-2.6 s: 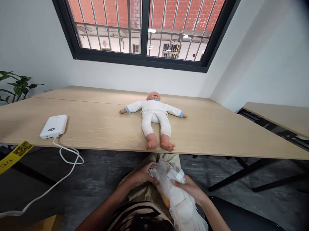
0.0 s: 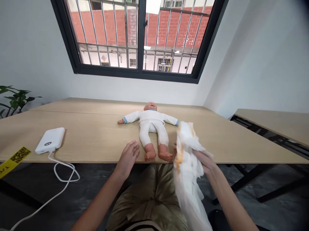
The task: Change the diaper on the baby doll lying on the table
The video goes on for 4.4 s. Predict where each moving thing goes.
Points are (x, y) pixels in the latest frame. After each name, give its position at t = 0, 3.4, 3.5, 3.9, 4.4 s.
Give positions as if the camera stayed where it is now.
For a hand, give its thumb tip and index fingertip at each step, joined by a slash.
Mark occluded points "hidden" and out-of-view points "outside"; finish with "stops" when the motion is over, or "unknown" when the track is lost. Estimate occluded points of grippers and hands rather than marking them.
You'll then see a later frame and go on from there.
white disposable diaper: (188, 172) hidden (157, 152) (155, 155) (152, 143)
left hand: (136, 144)/(137, 142) (150, 121)/(157, 125) (148, 125)/(155, 129) (150, 130)/(156, 136) (148, 132)/(156, 138)

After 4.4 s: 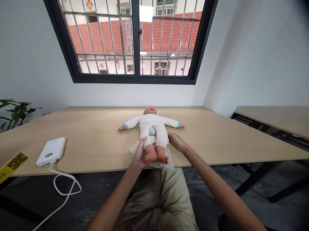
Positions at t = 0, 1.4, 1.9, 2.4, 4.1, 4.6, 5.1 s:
white disposable diaper: (154, 148) (152, 148) (157, 147) (155, 125) (152, 128) (156, 128) (156, 129)
left hand: (148, 137)/(156, 142) (135, 145)/(144, 146) (146, 147)/(150, 149) (148, 119)/(149, 119) (142, 117)/(137, 117) (164, 137)/(164, 129) (159, 132)/(161, 128)
right hand: (165, 132)/(161, 137) (169, 130)/(165, 131) (169, 130)/(165, 131) (170, 129)/(168, 128) (163, 120)/(164, 119) (165, 120)/(166, 120) (160, 128)/(162, 128)

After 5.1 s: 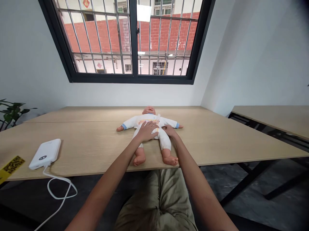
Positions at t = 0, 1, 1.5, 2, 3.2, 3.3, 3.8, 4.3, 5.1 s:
left hand: (158, 132)/(160, 129) (156, 132)/(158, 128) (158, 131)/(159, 126) (163, 130)/(161, 129) (157, 128)/(155, 122) (157, 128)/(155, 122) (158, 127)/(153, 125) (156, 125)/(152, 125) (148, 123)/(151, 123)
right hand: (159, 128)/(160, 128) (163, 127)/(164, 124) (169, 123)/(170, 121) (160, 121)/(162, 119) (155, 122)/(154, 120) (155, 122)/(153, 121) (162, 121)/(160, 119) (157, 124)/(154, 124) (155, 124)/(155, 122)

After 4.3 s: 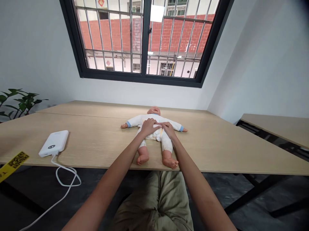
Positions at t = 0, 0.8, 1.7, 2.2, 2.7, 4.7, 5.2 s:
left hand: (161, 126)/(157, 125) (153, 123)/(156, 124) stops
right hand: (162, 124)/(159, 125) (160, 124)/(160, 123) (160, 124)/(159, 123) (160, 124)/(159, 123) (161, 124)/(157, 125) (173, 120)/(166, 126) (173, 119)/(166, 126)

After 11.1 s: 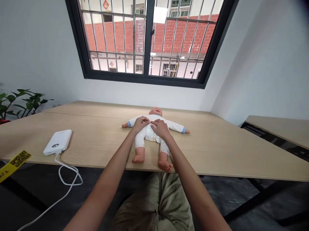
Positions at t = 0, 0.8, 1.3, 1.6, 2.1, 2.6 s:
right hand: (151, 125)/(150, 123) (162, 124)/(162, 121) (158, 126)/(161, 125) (159, 125)/(160, 127) (159, 125)/(160, 127) (157, 126)/(162, 129)

